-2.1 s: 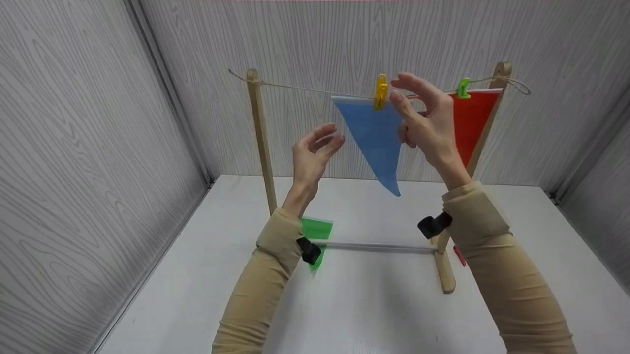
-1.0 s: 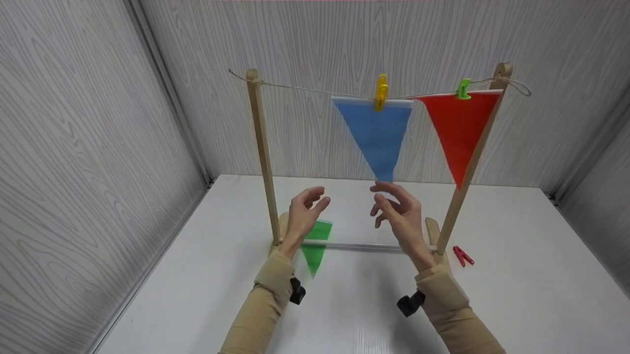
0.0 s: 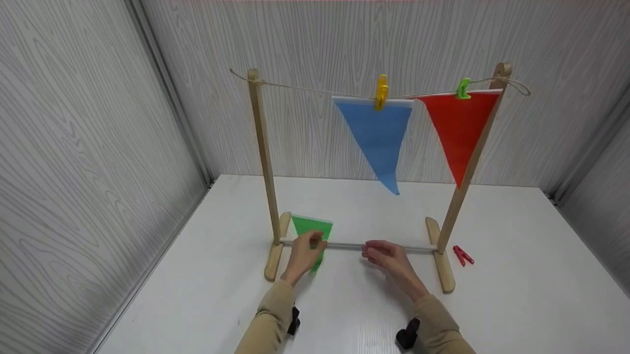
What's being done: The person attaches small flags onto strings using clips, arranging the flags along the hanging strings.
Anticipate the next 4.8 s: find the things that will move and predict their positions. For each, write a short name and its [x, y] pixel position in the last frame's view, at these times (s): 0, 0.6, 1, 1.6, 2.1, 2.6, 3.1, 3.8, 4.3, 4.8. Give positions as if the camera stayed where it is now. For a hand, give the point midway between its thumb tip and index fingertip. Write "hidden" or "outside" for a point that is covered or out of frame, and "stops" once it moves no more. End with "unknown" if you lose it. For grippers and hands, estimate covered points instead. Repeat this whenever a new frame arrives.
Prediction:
green triangular flag: [314, 233] [314, 233] [313, 236] [323, 240] [330, 248] [329, 250] [333, 260] [339, 276] stops
left hand: [322, 233] [324, 246] [324, 250] [322, 251] [325, 250] [329, 261] [334, 268] [338, 275] [342, 273] [344, 272]
right hand: [362, 242] [361, 247] [361, 251] [361, 252] [361, 252] [361, 252] [361, 252] [361, 252] [357, 256] [357, 257]

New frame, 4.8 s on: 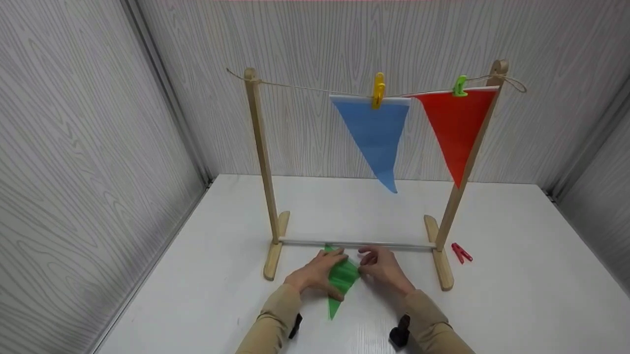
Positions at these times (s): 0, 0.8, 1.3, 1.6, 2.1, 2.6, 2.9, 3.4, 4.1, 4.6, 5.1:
green triangular flag: [341, 276] [345, 275] [362, 275] [365, 269] [367, 266] [367, 264] [367, 260] [359, 262] [354, 266] stops
left hand: [343, 270] [341, 268] [336, 246] [335, 238] [340, 246] [337, 244] [336, 244] [326, 244] stops
right hand: [356, 255] [361, 252] [371, 238] [372, 233] [371, 231] [370, 230] [372, 229] [395, 229] [464, 243] [459, 250] [459, 252]

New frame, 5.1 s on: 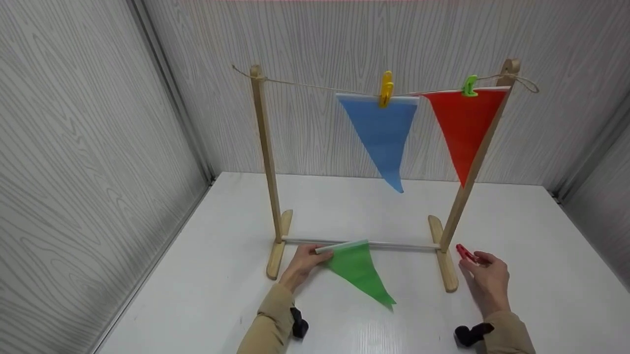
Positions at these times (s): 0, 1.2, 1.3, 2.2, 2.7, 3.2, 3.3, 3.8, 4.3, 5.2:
green triangular flag: [357, 268] [358, 269] [358, 269] [358, 268] [358, 267] [354, 257] [352, 252] [340, 227] [332, 208] [311, 176]
red clothespin: [467, 254] [465, 252] [465, 251] [469, 238] [472, 234] [470, 230] [469, 229] [471, 224] [463, 215] [406, 168]
left hand: [328, 248] [328, 248] [328, 248] [328, 249] [328, 247] [325, 240] [323, 237] [310, 213] [298, 190] [275, 155]
right hand: [463, 253] [466, 254] [466, 254] [472, 234] [478, 231] [478, 225] [478, 224] [479, 218] [470, 206] [417, 158]

